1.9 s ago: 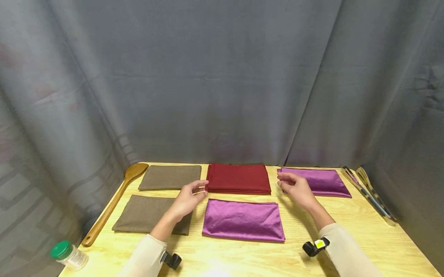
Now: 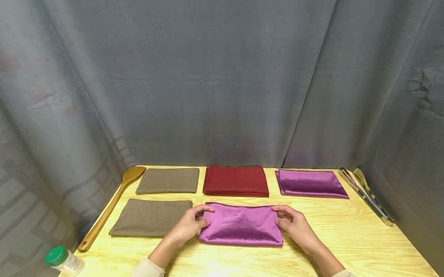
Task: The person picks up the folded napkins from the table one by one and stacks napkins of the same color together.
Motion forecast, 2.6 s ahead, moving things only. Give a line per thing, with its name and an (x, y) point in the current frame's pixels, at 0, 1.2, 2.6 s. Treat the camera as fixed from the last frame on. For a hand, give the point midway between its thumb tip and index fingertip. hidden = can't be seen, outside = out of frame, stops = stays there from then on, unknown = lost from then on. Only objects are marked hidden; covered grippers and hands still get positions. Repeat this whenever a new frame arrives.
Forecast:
purple satin folded napkin: (241, 225) (241, 227) (252, 209)
left hand: (214, 220) (214, 222) (223, 203)
right hand: (276, 217) (276, 219) (290, 203)

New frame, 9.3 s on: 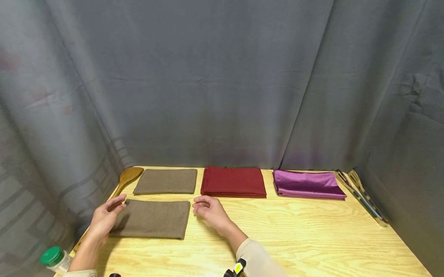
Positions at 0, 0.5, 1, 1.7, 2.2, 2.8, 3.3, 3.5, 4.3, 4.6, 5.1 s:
gray-brown folded napkin: (151, 219) (152, 218) (153, 219) (155, 220) (160, 218) (165, 217) (170, 217) (170, 215) (176, 197) (172, 185) (169, 177)
left hand: (125, 202) (124, 207) (125, 209) (130, 209) (132, 206) (141, 211) (142, 217) (143, 211) (144, 195) (143, 179) (141, 170)
right hand: (196, 208) (190, 214) (189, 216) (186, 216) (192, 214) (198, 211) (203, 207) (204, 205) (209, 189) (205, 180) (199, 175)

